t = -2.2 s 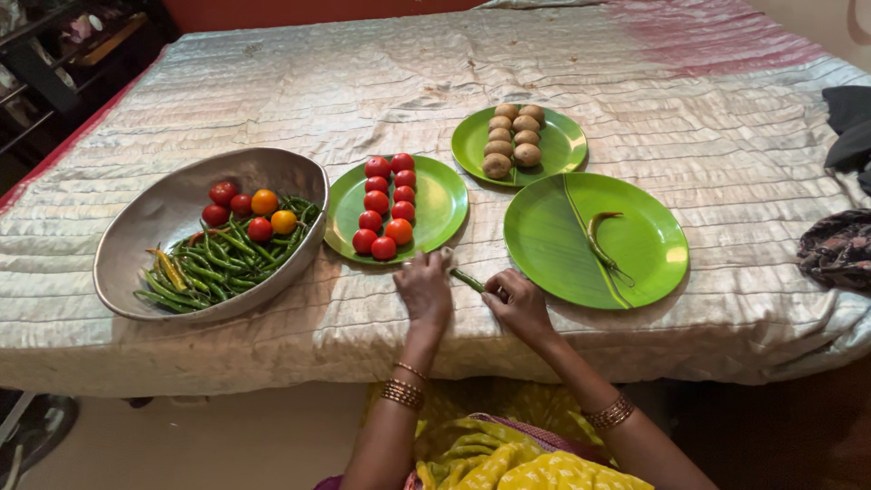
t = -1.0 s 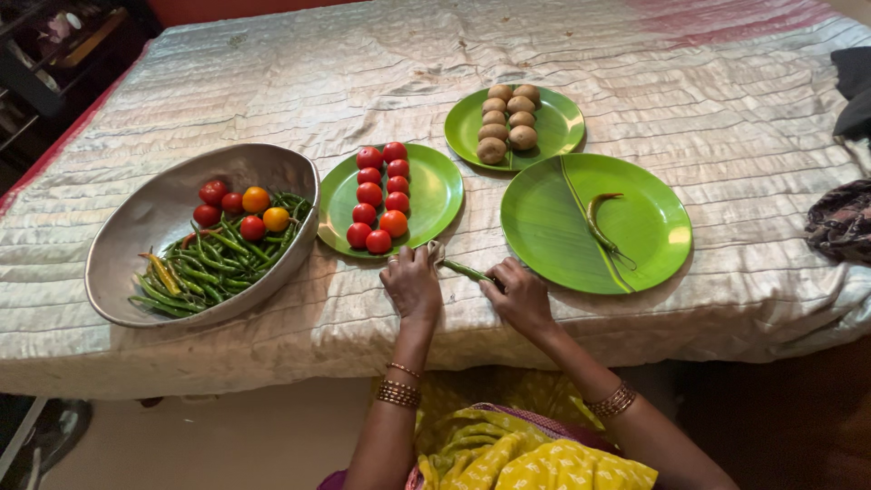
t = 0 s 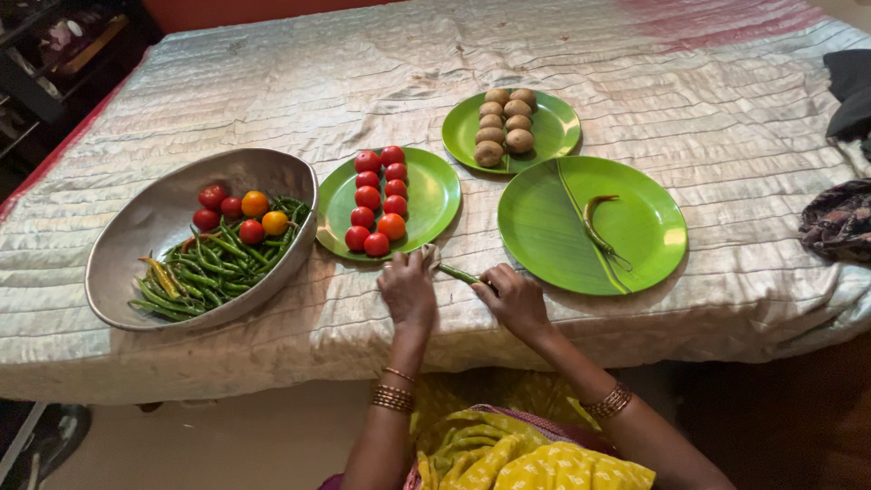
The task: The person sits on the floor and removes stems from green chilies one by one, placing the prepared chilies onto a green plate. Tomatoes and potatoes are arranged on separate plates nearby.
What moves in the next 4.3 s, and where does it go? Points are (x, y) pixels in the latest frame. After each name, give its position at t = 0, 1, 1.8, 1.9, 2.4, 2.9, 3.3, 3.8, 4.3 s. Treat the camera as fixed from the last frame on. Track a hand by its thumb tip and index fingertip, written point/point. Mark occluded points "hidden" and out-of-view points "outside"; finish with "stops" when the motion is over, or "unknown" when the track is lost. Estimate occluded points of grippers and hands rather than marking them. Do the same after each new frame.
straight green chili: (459, 274) (463, 279) (453, 272) (452, 271) (458, 270) (460, 278) (451, 274) (452, 274) (478, 258)
small crumpled beige cloth: (430, 256) (428, 258) (477, 275) (480, 274) (438, 249) (462, 269) (435, 250) stops
left hand: (429, 264)/(419, 256) (426, 267)/(416, 257) (475, 283)/(471, 266) (475, 288)/(475, 265) (435, 257)/(432, 246) (456, 277)/(456, 263) (436, 254)/(429, 254) (425, 260)/(424, 253) (422, 262)/(420, 247)
right hand: (474, 287)/(485, 284) (499, 289)/(503, 284) (479, 288)/(486, 281) (481, 286)/(487, 278) (476, 284)/(477, 273) (474, 288)/(477, 277) (473, 290)/(478, 280) (474, 286)/(478, 275) (516, 273)/(521, 267)

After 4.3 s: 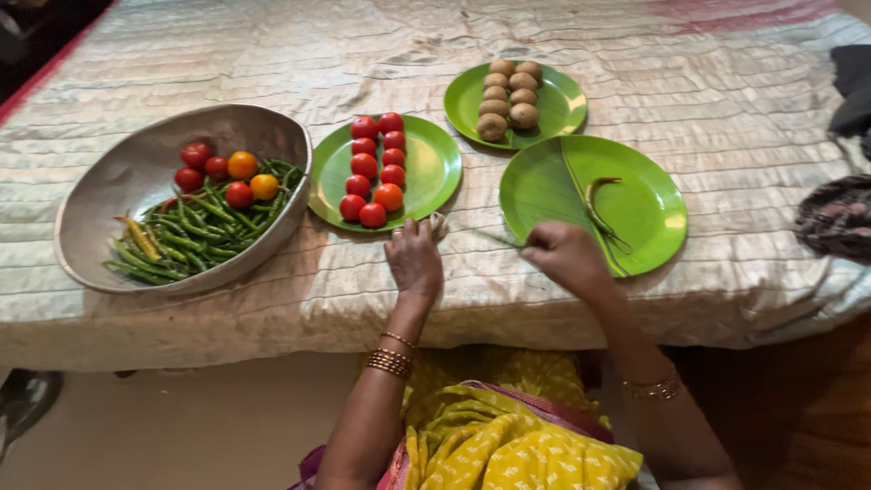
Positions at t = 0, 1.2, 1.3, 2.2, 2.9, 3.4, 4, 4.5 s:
straight green chili: (493, 237) (611, 204) (610, 202) (617, 210) stops
yellow-green chili: (140, 238) (140, 238) (140, 238) (140, 238) (140, 238) (168, 224) (438, 234) (474, 253)
small crumpled beige cloth: (438, 226) (438, 225) (439, 225) (446, 226) (462, 227) (461, 231) (456, 235) (449, 231)
left hand: (429, 239)/(427, 223) (434, 237)/(426, 223) (436, 236)/(428, 222) (450, 236)/(434, 215) (460, 240)/(448, 224) (459, 242)/(451, 227) (456, 239)/(448, 238) (444, 240)/(441, 224)
right hand: (526, 255)/(531, 249) (621, 210)/(629, 212) (613, 210)/(623, 208) (348, 237)/(337, 221) (200, 252)/(196, 241) (219, 238)/(213, 238) (494, 254)/(485, 232) (501, 275)/(503, 261)

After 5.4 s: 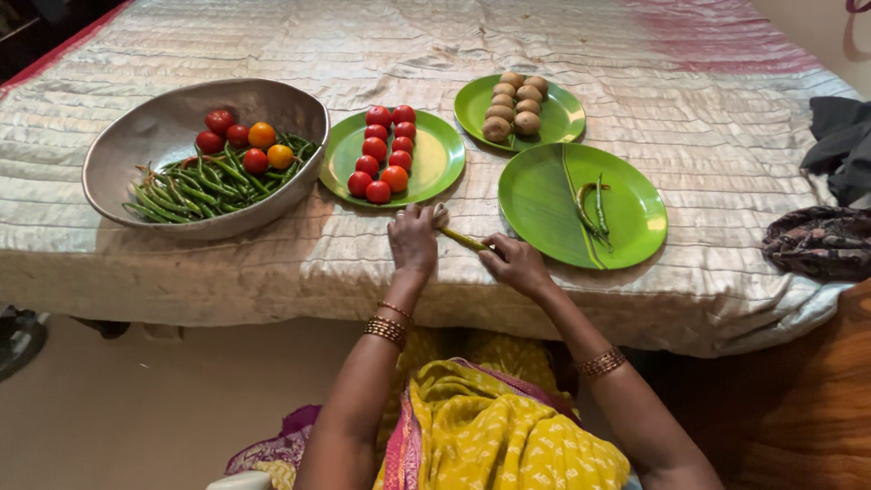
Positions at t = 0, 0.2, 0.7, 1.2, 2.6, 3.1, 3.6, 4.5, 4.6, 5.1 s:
yellow-green chili: (463, 238) (466, 242) (481, 239) (479, 239) (473, 234) (478, 236) (470, 231) (472, 236) stops
small crumpled beige cloth: (440, 215) (442, 221) (480, 229) (472, 229) (454, 217) (471, 229) (452, 216) (460, 219) (455, 216) (467, 228)
left hand: (433, 218)/(432, 212) (434, 229)/(433, 214) (477, 237)/(474, 225) (470, 235)/(466, 230) (449, 220)/(448, 212) (474, 232)/(467, 231) (439, 224)/(442, 209) (458, 224)/(454, 218) (444, 222)/(446, 210) (464, 233)/(460, 229)

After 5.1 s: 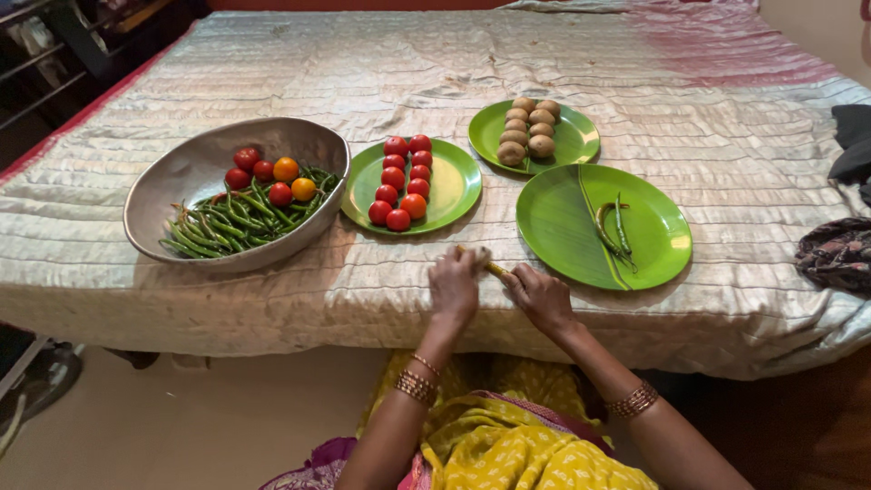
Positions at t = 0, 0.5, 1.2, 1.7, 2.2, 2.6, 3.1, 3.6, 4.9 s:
small crumpled beige cloth: (482, 257) (473, 246) (482, 255) (468, 242) (472, 248) (497, 260) (471, 244) (504, 268) (467, 244)
left hand: (479, 263)/(475, 258) (469, 251)/(465, 246) (479, 259)/(474, 258) (460, 247)/(459, 241) (468, 253)/(463, 242) (493, 268)/(492, 255) (464, 252)/(461, 242) (499, 274)/(499, 263) (456, 252)/(459, 240)

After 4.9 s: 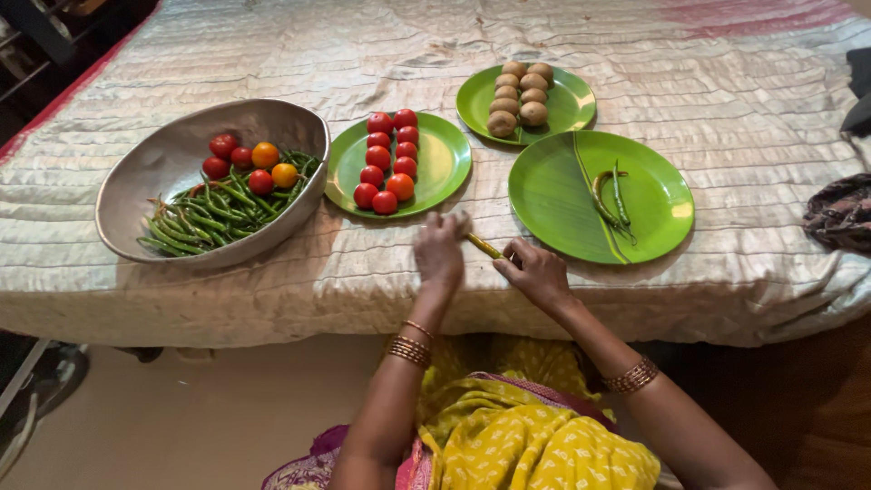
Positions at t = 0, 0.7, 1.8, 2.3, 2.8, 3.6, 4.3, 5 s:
small crumpled beige cloth: (463, 225) (500, 246) (504, 243) (453, 224) (467, 236) (450, 225) (498, 245) (447, 226)
left hand: (451, 233)/(454, 221) (498, 252)/(490, 242) (501, 250)/(497, 245) (444, 230)/(443, 219) (469, 246)/(461, 235) (451, 229)/(442, 221) (499, 249)/(493, 245) (446, 232)/(439, 222)

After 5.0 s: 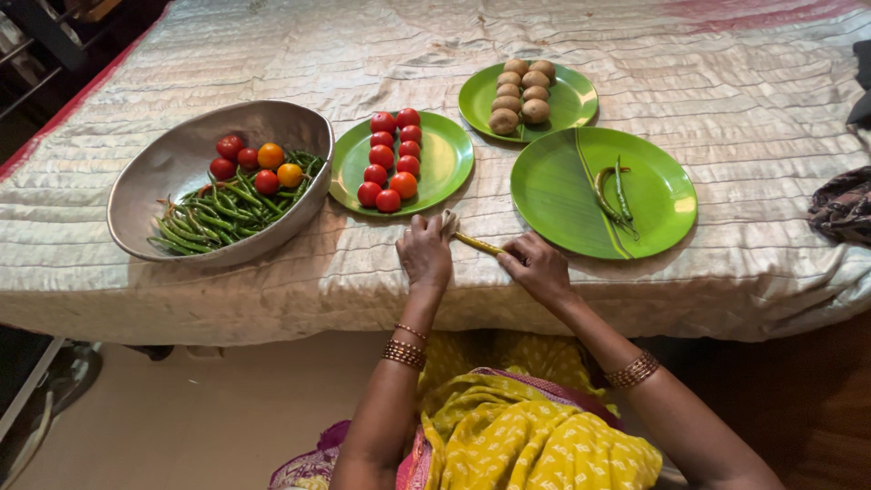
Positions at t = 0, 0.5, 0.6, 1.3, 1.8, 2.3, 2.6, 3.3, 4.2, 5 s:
yellow-green chili: (476, 244) (471, 240) (472, 240) (476, 243) (627, 180) (614, 192) (625, 198) stops
small crumpled beige cloth: (448, 223) (496, 244) (493, 243) (443, 219) (445, 222) (444, 223) (455, 215) (452, 236) stops
left hand: (447, 230)/(440, 219) (496, 251)/(494, 238) (494, 246)/(488, 239) (441, 224)/(433, 219) (445, 230)/(435, 220) (450, 230)/(433, 212) (466, 228)/(447, 203) (235, 206)/(239, 208) (258, 226)/(267, 227) (481, 238)/(495, 227)
right hand: (500, 256)/(506, 253) (498, 257)/(508, 252) (498, 258)/(508, 253) (499, 257)/(510, 257) (637, 191)/(645, 199) (626, 193)/(638, 203) (604, 200)/(609, 198) (521, 267)/(524, 262) (527, 272)/(531, 265) (543, 243)/(522, 243)

